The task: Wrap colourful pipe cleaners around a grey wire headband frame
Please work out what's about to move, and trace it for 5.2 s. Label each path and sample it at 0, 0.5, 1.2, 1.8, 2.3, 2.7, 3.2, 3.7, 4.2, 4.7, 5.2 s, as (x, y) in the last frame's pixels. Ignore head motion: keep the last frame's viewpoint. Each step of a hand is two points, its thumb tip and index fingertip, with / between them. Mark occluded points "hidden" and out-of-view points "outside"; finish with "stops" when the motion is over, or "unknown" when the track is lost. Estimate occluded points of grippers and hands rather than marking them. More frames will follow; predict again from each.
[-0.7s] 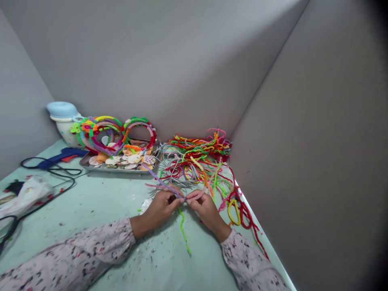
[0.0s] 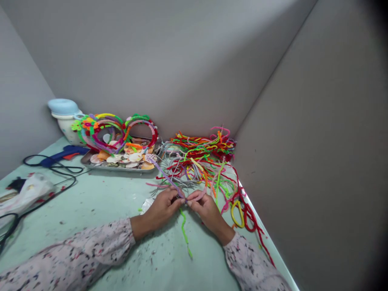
purple pipe cleaner: (169, 179) (171, 176) (171, 177) (174, 175) (175, 176) (174, 175) (176, 176) (176, 175) stops

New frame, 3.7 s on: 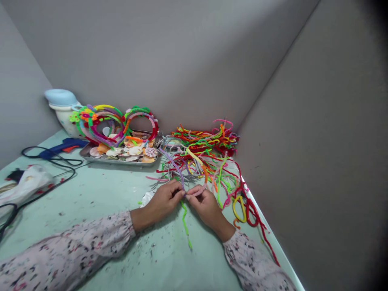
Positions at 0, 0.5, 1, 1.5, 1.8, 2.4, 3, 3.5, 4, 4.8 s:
left hand: (183, 191)/(180, 198) (184, 192)/(182, 197) (183, 193)/(184, 194) (184, 193)/(187, 193) stops

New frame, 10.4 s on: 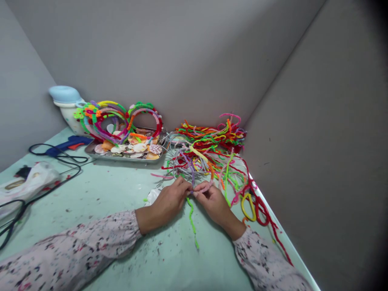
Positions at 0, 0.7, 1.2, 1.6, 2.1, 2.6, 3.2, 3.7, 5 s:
partly wrapped wire headband: (205, 189) (206, 188) (205, 188) (205, 188) (206, 189) (206, 189) (216, 181) (213, 187) (206, 192)
purple pipe cleaner: (191, 165) (191, 165) (191, 166) (191, 166) (190, 167) (190, 167) (192, 164) (188, 161) (171, 177)
left hand: (188, 191)/(192, 192) (189, 191)/(193, 191) (188, 191)/(192, 192) (187, 191)/(192, 193) (186, 191)/(191, 193) (187, 191)/(190, 193) (189, 192)/(195, 187) (193, 193)/(198, 186) (188, 187)/(190, 187)
right hand: (194, 192)/(194, 191) (196, 191)/(196, 188) (195, 191)/(195, 189) (195, 191)/(195, 189) (195, 192)/(194, 190) (195, 192)/(194, 189) (205, 181)/(205, 181) (200, 189)/(200, 187) (196, 191)/(194, 187)

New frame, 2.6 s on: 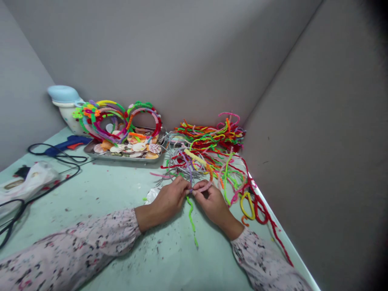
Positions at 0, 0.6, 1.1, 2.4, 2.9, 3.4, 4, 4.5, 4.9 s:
partly wrapped wire headband: (205, 188) (215, 180) (212, 186) (206, 191) (203, 195) (198, 199) (201, 195) (219, 183) (217, 180)
purple pipe cleaner: (190, 167) (191, 163) (188, 160) (170, 177) (170, 175) (169, 173) (168, 173) (177, 173) (169, 175)
left hand: (186, 190)/(189, 192) (189, 191)/(194, 186) (193, 192)/(197, 185) (188, 186)/(190, 186) (187, 185)/(188, 187) (187, 184)/(187, 187) (189, 184)/(188, 184) (191, 193)/(193, 195) (190, 188)/(194, 188)
right hand: (194, 191)/(194, 188) (204, 180)/(204, 180) (199, 187)/(200, 186) (196, 190)/(193, 186) (196, 194)/(190, 188) (196, 196)/(187, 188) (196, 193)/(190, 187) (207, 177)/(207, 176) (207, 179)/(207, 178)

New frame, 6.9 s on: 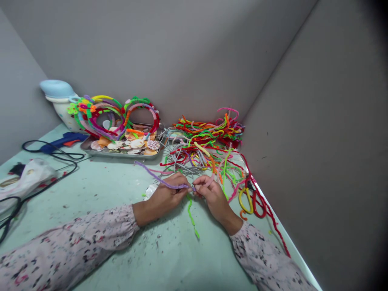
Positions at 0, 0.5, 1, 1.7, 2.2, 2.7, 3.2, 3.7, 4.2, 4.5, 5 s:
purple pipe cleaner: (162, 182) (163, 180) (170, 171) (172, 169) (177, 168) (177, 165) (180, 165) (185, 160) stops

